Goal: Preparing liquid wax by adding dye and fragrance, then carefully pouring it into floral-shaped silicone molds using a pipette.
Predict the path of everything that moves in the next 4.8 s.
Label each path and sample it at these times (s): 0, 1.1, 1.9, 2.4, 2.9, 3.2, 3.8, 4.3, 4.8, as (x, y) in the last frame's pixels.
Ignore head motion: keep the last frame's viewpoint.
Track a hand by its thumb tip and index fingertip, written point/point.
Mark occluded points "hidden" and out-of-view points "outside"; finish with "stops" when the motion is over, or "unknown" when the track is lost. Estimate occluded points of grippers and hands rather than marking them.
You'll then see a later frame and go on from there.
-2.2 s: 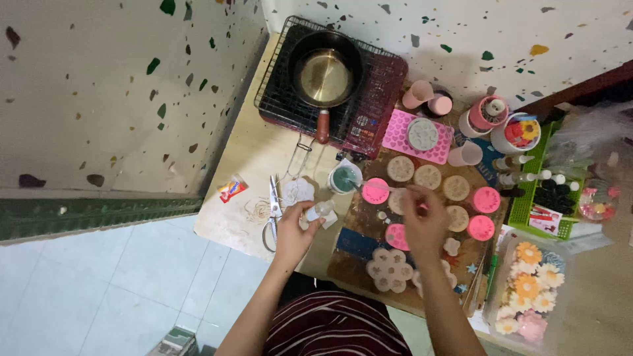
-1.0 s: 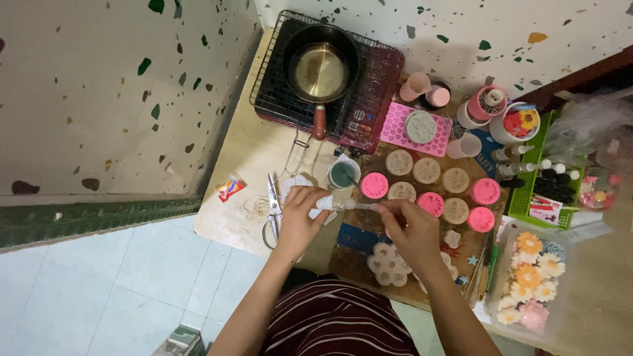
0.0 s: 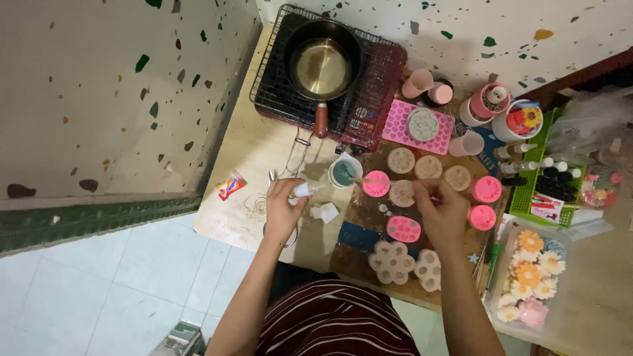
small clear bottle with white label: (307, 190) (309, 190) (326, 194) (325, 193) (302, 187) (303, 192) (307, 199) (330, 185) (347, 194)
clear plastic pipette: (391, 185) (384, 188) (360, 198) (361, 196) (382, 173) (380, 174) hidden hidden (568, 174)
left hand: (309, 198)/(304, 182) (312, 200)/(306, 185) (324, 202)/(321, 186) (326, 201)/(322, 185) (304, 196)/(299, 182) (305, 201)/(299, 186) (311, 208)/(302, 193) (338, 195)/(327, 180) (356, 202)/(345, 186)
right hand: (419, 186)/(419, 183) (406, 192)/(406, 185) (374, 199)/(376, 196) (377, 198)/(378, 194) (399, 176)/(401, 174) (396, 176)/(399, 176) (382, 178)/(385, 178) (451, 192)/(450, 189) (579, 184)/(584, 183)

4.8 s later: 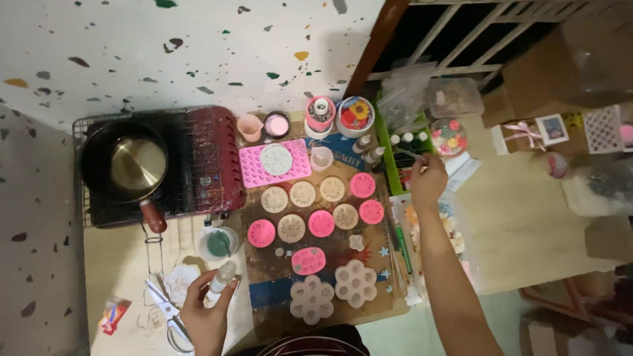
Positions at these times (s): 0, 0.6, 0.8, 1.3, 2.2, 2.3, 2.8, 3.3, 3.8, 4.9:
small clear bottle with white label: (221, 280) (223, 295) (218, 305) (184, 334) (218, 306) (221, 304) (222, 308) (220, 309) (217, 312) (185, 329)
clear plastic pipette: (408, 154) (420, 170) hidden hidden hidden hidden hidden hidden hidden hidden
black saucepan with wooden handle: (125, 161) (125, 161) (125, 161) (123, 160) (359, 150) (368, 148) (368, 143) (367, 142) (367, 142) (250, 145)
left hand: (233, 282)/(217, 272) (240, 290)/(223, 282) (234, 299)/(216, 292) (200, 334)/(180, 329) (230, 309)/(215, 295) (232, 309)/(218, 296) (234, 311)/(217, 300) (232, 314)/(216, 302) (229, 317)/(212, 305) (200, 334)/(182, 322)
right hand: (422, 158)/(425, 155) (396, 169)/(401, 166) (296, 190)/(297, 189) (141, 217)/(152, 220) (351, 206)/(360, 206) (357, 200)/(367, 197) (362, 196)/(371, 199) (363, 195)/(372, 198) (362, 195)/(372, 199) (270, 208)/(275, 206)

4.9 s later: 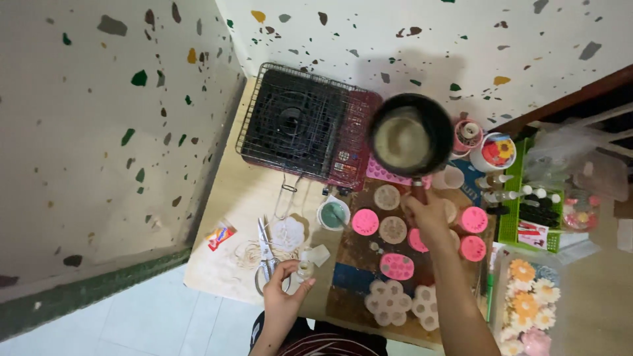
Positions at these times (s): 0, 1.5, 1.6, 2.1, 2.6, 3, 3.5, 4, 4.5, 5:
small clear bottle with white label: (302, 272) (343, 264) (358, 263) (407, 243) (428, 242) (445, 254) (449, 256) (435, 225) (419, 205) (404, 217)
clear plastic pipette: hidden hidden (553, 194) (496, 182) (521, 268) (494, 269) (493, 269) (495, 239) (493, 185) (485, 183)
black saucepan with wooden handle: (410, 135) (296, 115) stops
left hand: (313, 282)/(300, 266) (357, 272)/(346, 255) (371, 269)/(360, 252) (414, 250)/(405, 234) (423, 252)/(424, 230) (429, 260)/(439, 242) (432, 261)/(442, 243) (427, 234)/(433, 214) (414, 214)/(415, 196) (401, 225)/(401, 206)
right hand: (403, 198)/(408, 198) (535, 195)/(537, 193) (564, 199)/(563, 198) (510, 185)/(508, 185) (594, 286)/(575, 273) (529, 276)/(525, 270) (515, 274)/(518, 267) (551, 249)/(543, 249) (521, 193)/(514, 194) (498, 184)/(498, 185)

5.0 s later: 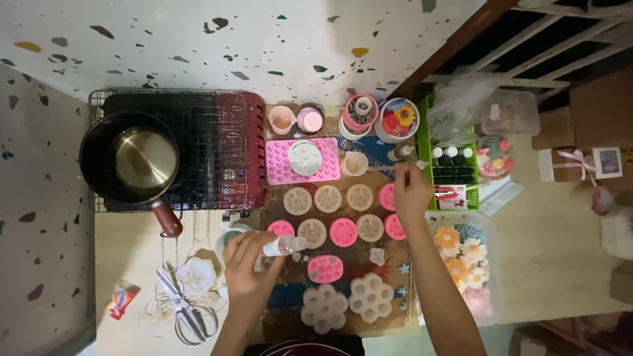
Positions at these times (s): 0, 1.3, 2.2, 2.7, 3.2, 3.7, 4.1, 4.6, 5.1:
small clear bottle with white label: (282, 246) (286, 271) (278, 269) (275, 288) (317, 295) (351, 285) (422, 200) (424, 196) (410, 202)
clear plastic pipette: (386, 168) (450, 167) hidden hidden hidden hidden hidden hidden hidden
small translucent bottle cap: hidden hidden hidden (312, 265) (337, 288) (376, 287) (412, 198) (412, 196) (414, 207)
left hand: (283, 255)/(273, 236) (291, 282)/(281, 264) (282, 281)/(270, 265) (272, 306)/(261, 290) (308, 313)/(308, 292) (344, 302)/(345, 282) (329, 284)/(330, 262) (252, 312)/(245, 313) (240, 289)/(223, 274)
right hand: (398, 167)/(399, 167) (470, 175)/(469, 176) (327, 264)/(329, 254) (323, 275)/(320, 262) (346, 292)/(353, 297) (368, 294)/(367, 280) (422, 201)/(431, 193) (416, 196)/(431, 185) (247, 277)/(248, 253)

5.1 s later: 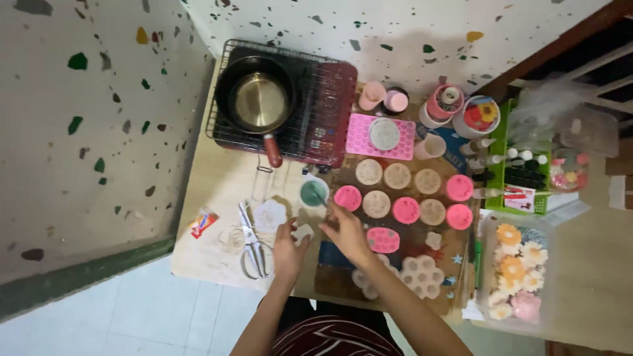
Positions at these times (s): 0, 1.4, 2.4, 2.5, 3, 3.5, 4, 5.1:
thin metal stirring spoon: (321, 199) (310, 195) hidden hidden (313, 195) (318, 195) (339, 217) (439, 140)
left hand: (308, 237)/(296, 220) (309, 205)/(300, 186) (304, 208)/(296, 193) (307, 207)/(300, 190) (315, 204)/(304, 184) (318, 207)/(306, 190) (336, 234)/(328, 227) (428, 154)/(437, 126)
right hand: (322, 224)/(328, 202) (311, 200)/(313, 198) (309, 200)/(314, 201) (307, 201)/(313, 201) (312, 200)/(317, 197) (318, 197)/(321, 193) (348, 235)/(347, 226) (444, 143)/(444, 141)

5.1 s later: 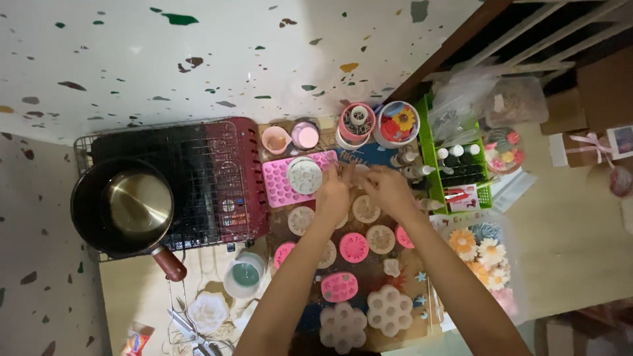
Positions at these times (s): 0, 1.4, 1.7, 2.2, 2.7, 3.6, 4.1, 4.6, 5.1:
left hand: (354, 190)/(353, 161) (355, 192)/(353, 166) (357, 193)/(355, 164) (357, 194)/(354, 164) (359, 193)/(355, 165) (359, 193)/(355, 164) (354, 193)/(353, 165) (350, 172)/(353, 163) (357, 192)/(355, 166)

